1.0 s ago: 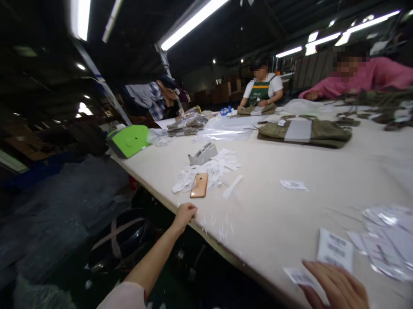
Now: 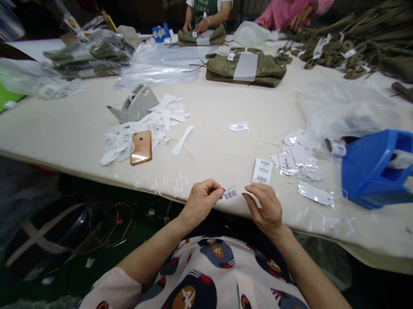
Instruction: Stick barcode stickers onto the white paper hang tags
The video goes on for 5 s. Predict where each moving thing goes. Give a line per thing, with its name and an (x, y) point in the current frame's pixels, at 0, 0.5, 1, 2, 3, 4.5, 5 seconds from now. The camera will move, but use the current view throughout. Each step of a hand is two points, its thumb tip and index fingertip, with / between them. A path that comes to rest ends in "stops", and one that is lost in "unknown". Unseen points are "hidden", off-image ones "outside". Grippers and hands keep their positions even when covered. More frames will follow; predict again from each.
white barcode sticker: (230, 193) (244, 198) (256, 193) (258, 197) (262, 198) (261, 199) (249, 195)
white paper hang tag: hidden hidden hidden hidden (291, 163) (242, 151) (257, 175)
left hand: (224, 191)/(223, 197) (242, 192)/(239, 197) (214, 161)/(215, 161) (233, 129)/(230, 122) (287, 166)/(294, 161) (235, 152)/(238, 154) (254, 176)/(251, 180)
right hand: (245, 197)/(244, 190) (254, 193)/(251, 195) (264, 191)/(262, 191) (267, 197)/(266, 195) (270, 196)/(267, 198) (271, 199)/(269, 198) (262, 202)/(258, 201)

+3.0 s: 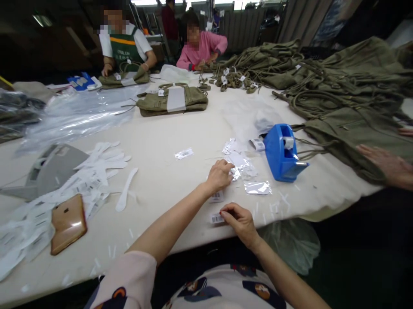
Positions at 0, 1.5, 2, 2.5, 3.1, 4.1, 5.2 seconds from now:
white barcode sticker: (217, 218) (218, 220) (196, 228) (195, 243) (197, 261) (202, 242) (197, 234)
white paper hang tag: (232, 172) (191, 177) (199, 204) (193, 217) (197, 215) (188, 229) (188, 219)
left hand: (231, 176)/(234, 169) (185, 181)/(189, 181) (196, 206)/(199, 208) (193, 225)/(193, 218) (192, 220)/(199, 214) (185, 231)/(184, 233) (172, 230)/(181, 226)
right hand: (223, 214)/(222, 215) (225, 216)/(224, 214) (209, 230)/(206, 231) (204, 245)/(203, 248) (205, 255)/(206, 255) (206, 237)/(208, 238) (199, 228)/(202, 229)

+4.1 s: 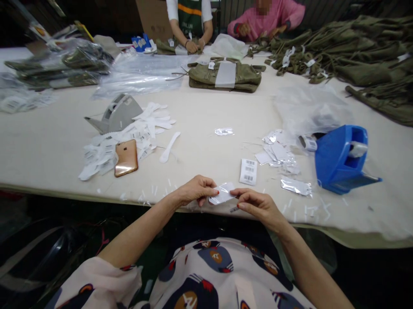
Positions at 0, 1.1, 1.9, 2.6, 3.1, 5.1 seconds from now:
white barcode sticker: (234, 208) (228, 201) (221, 187) (222, 186) (222, 187) hidden
left hand: (221, 193)/(216, 196) (205, 191)/(212, 190) (208, 195)/(214, 194) stops
right hand: (240, 205)/(240, 207) (232, 197)/(233, 199) (224, 182)/(227, 184) stops

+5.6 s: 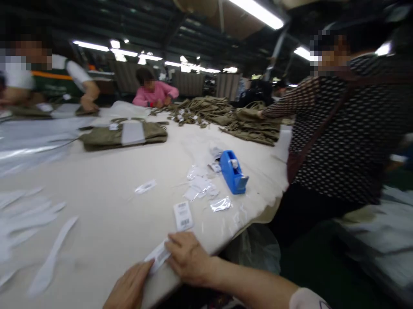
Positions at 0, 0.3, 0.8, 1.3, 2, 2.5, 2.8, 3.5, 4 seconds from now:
white barcode sticker: (161, 256) (167, 251) (166, 251) (164, 255) (163, 249) (157, 212) (149, 186) stops
white paper hang tag: (159, 257) (163, 253) (163, 254) (162, 257) (161, 252) (154, 214) (148, 186) stops
right hand: (166, 263)/(168, 246) (168, 251)/(164, 240) (168, 251)/(164, 242) (161, 257)/(158, 248) (156, 248)/(158, 251) (154, 205)/(156, 208) (155, 180)/(157, 185) (201, 185)/(205, 181) (204, 177)/(208, 178)

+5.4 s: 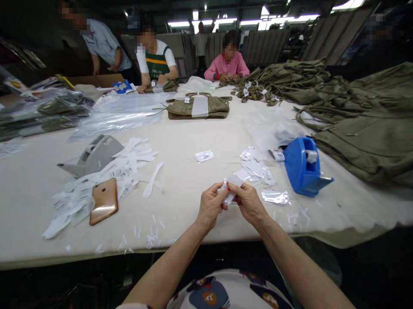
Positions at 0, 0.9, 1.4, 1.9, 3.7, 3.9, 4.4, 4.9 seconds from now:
white paper hang tag: (233, 185) (200, 206) (199, 207) (200, 205) (201, 208) (201, 205) stops
left hand: (230, 190)/(229, 185) (184, 210)/(180, 216) (178, 211)/(174, 215) (184, 211)/(195, 209) (192, 212)/(192, 210) (198, 202)/(200, 199) (232, 186)/(231, 186) (230, 186)/(230, 186)
right hand: (230, 184)/(230, 187) (203, 200)/(207, 205) (203, 200)/(207, 204) (213, 195)/(215, 195) (238, 185)/(240, 185) (239, 185)/(241, 184) (242, 186)/(242, 184) (243, 188)/(240, 181)

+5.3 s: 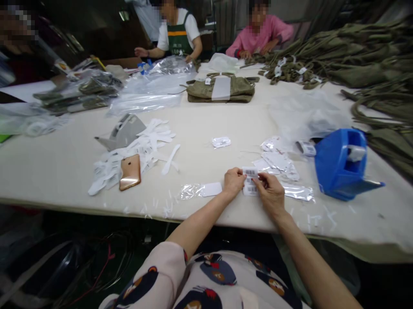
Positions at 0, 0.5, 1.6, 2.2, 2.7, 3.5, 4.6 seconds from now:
sheet of barcode stickers: (250, 181) (249, 181) (250, 181) (253, 183) (263, 198) (261, 198) (263, 194)
white barcode sticker: hidden hidden hidden hidden hidden (267, 190) (288, 179)
left hand: (244, 176)/(245, 175) (245, 176)/(247, 173) (249, 172)/(245, 175) (251, 177)/(246, 179) (264, 188)/(257, 190) (267, 195)/(266, 195) (268, 192)/(261, 192)
right hand: (254, 179)/(257, 175) (256, 178)/(258, 176) (321, 282)/(303, 277) (286, 204)/(281, 210) (271, 183)/(274, 180) (264, 193)/(261, 188) (292, 184)/(290, 178)

